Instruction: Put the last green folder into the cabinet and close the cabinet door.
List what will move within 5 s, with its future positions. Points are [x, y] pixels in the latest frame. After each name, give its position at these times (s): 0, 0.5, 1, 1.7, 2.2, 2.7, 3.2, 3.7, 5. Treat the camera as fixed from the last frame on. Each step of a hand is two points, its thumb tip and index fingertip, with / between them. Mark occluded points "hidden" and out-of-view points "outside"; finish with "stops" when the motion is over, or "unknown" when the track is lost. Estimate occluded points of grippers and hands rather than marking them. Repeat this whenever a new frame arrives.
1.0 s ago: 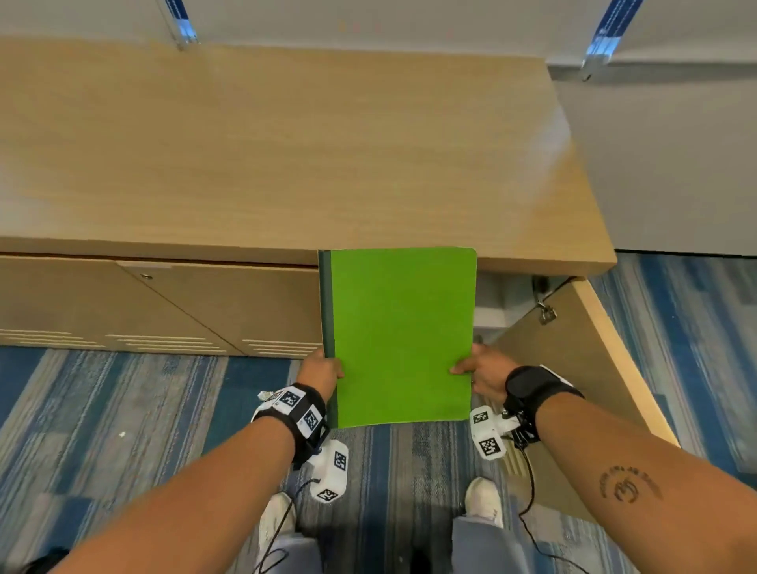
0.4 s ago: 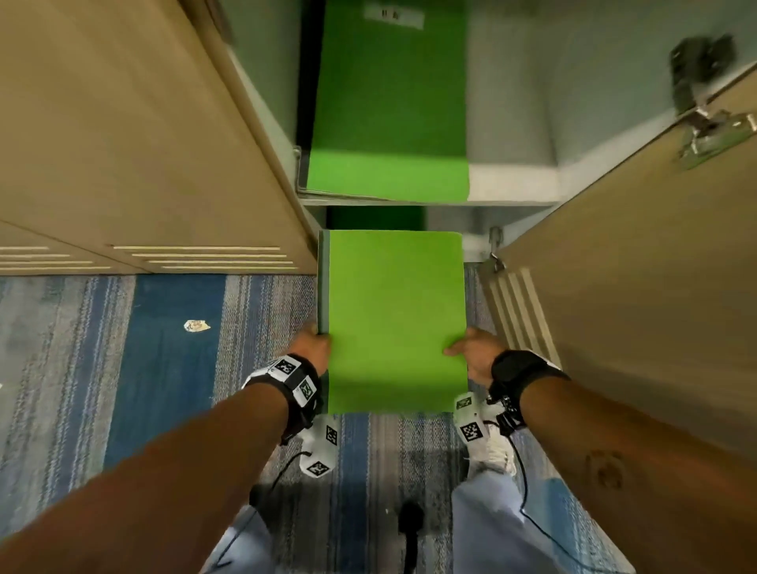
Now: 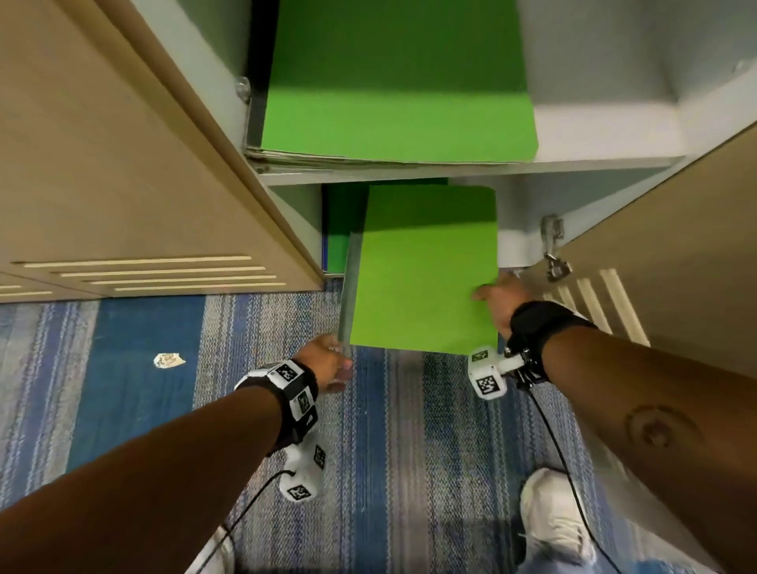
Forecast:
green folder with grey spine: [422, 267] [378, 218] [364, 213] hidden hidden hidden hidden hidden hidden
left hand: [345, 356]/[351, 349] [348, 321]/[342, 294] [349, 338]/[333, 311] [396, 302]/[398, 264] unknown
right hand: [463, 297]/[475, 285] [447, 220]/[454, 212] [424, 228]/[441, 210] [458, 238]/[477, 215] unknown

